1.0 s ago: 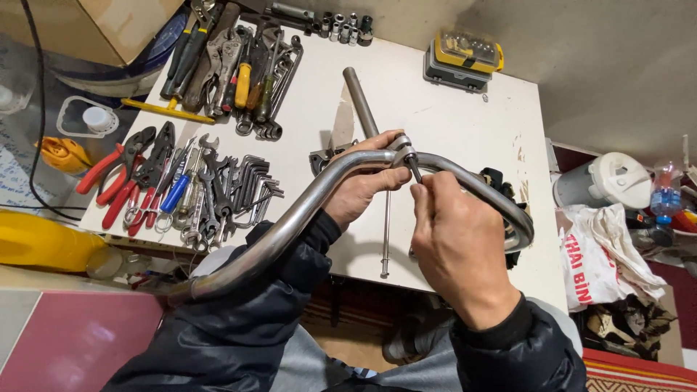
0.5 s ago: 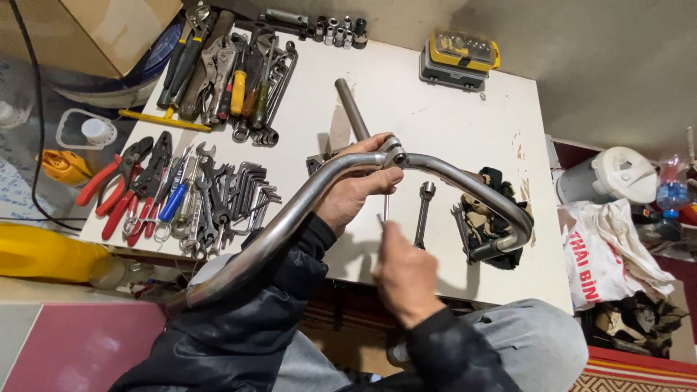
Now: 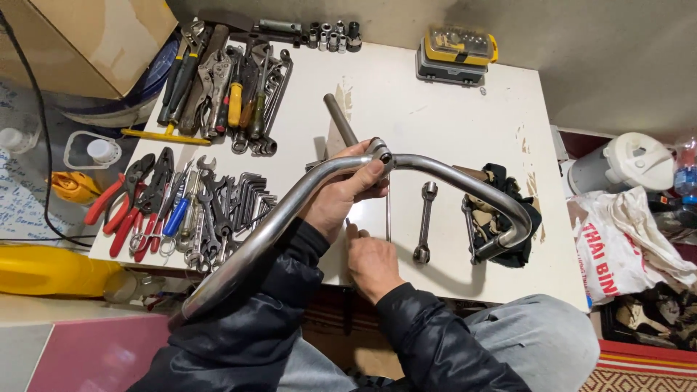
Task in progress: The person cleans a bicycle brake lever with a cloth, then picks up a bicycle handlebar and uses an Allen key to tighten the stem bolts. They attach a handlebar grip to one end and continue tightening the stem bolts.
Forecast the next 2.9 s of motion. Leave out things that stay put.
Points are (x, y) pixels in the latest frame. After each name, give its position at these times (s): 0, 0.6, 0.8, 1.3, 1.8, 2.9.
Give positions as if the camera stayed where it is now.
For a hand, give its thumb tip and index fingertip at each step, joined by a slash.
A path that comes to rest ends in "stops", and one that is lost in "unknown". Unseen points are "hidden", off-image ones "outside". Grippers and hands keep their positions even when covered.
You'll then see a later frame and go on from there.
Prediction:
chrome bicycle handlebar with stem and black grips: (381, 160) (384, 162) (380, 161) (389, 124) (424, 108) (415, 129)
black L-shaped Allen key: (348, 226) (364, 245) stops
left hand: (386, 161)/(379, 142) (387, 162)/(381, 139) (382, 164)/(378, 139) (386, 122)/(385, 107) (424, 82)/(420, 114) (395, 199)/(366, 150)
right hand: (356, 250)/(357, 245) (374, 241)/(375, 225) (454, 219)/(502, 203) (523, 203)/(520, 204) (649, 140)/(638, 178) (645, 128)/(640, 171)

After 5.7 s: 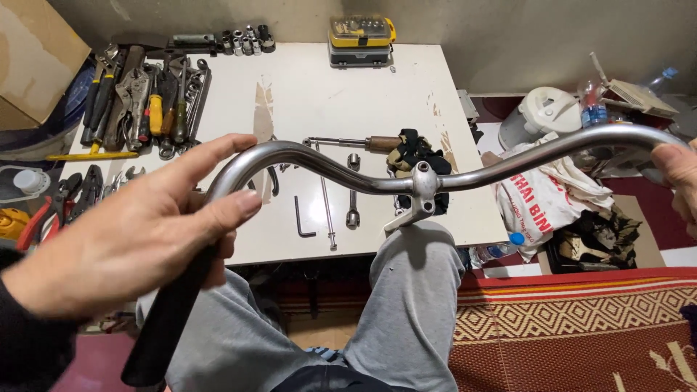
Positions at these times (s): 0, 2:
chrome bicycle handlebar with stem and black grips: (424, 183) (263, 131)
left hand: (251, 202)/(256, 135) (259, 104)/(258, 124)

